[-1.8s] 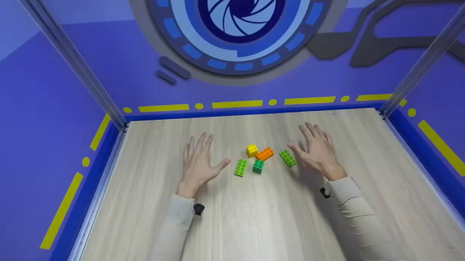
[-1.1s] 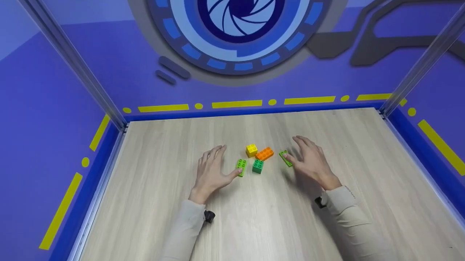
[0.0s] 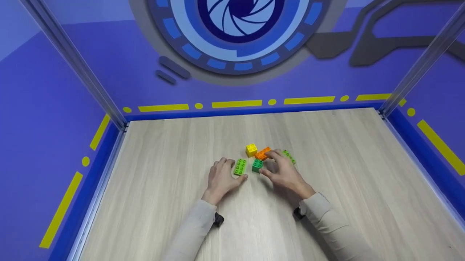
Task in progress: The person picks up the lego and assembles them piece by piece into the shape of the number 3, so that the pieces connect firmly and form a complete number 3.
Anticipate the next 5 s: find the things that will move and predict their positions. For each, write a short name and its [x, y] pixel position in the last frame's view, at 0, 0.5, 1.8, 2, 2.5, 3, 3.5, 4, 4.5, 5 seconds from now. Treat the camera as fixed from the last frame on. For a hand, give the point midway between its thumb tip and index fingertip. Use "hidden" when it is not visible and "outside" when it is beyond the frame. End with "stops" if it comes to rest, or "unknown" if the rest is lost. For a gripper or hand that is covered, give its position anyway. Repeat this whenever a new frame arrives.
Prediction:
light green flat lego plate: [240, 167] [239, 167] [243, 174] [244, 176] [248, 180] [251, 182] stops
dark green square lego brick: [257, 166] [257, 166] [260, 166] [260, 167] [261, 170] [261, 172] [260, 176] [260, 179] stops
left hand: [243, 171] [244, 172] [243, 178] [244, 178] [248, 182] [251, 184] [253, 186] stops
right hand: [263, 165] [261, 168] [263, 168] [263, 168] [264, 170] [265, 173] [264, 178] [264, 181] stops

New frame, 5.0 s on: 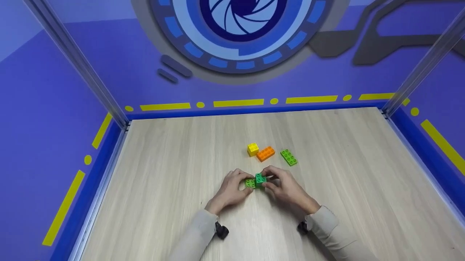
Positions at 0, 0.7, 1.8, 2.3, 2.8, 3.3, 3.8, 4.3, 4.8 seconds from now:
right hand: [263, 183] [263, 184] [264, 183] [264, 183] [265, 184] [268, 175] [268, 165] [269, 159] [269, 156]

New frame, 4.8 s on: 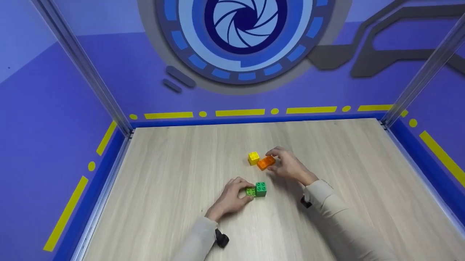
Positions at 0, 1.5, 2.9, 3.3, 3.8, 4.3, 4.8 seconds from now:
orange rectangular lego brick: [266, 162] [267, 163] [267, 163] [265, 166] [264, 170] [260, 174] [257, 177]
right hand: [270, 165] [270, 165] [271, 166] [269, 169] [267, 173] [264, 177] [261, 181]

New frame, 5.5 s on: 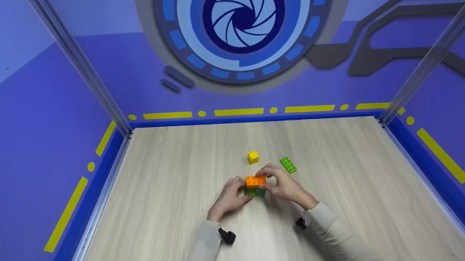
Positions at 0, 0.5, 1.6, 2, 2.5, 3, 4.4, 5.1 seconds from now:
right hand: [260, 184] [260, 186] [260, 187] [260, 187] [259, 188] [259, 187] [260, 169] [257, 162]

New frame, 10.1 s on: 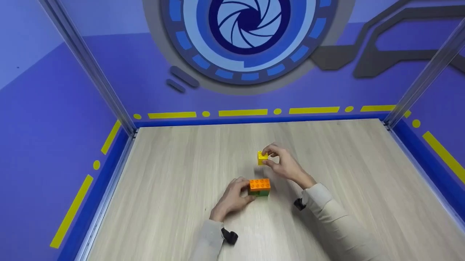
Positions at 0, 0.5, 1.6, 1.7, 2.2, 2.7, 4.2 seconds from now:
yellow square lego brick: [263, 157] [264, 160] [265, 166] [266, 167] [266, 169] [266, 172] [265, 178]
right hand: [264, 161] [265, 164] [267, 171] [267, 171] [267, 173] [268, 176] [268, 183]

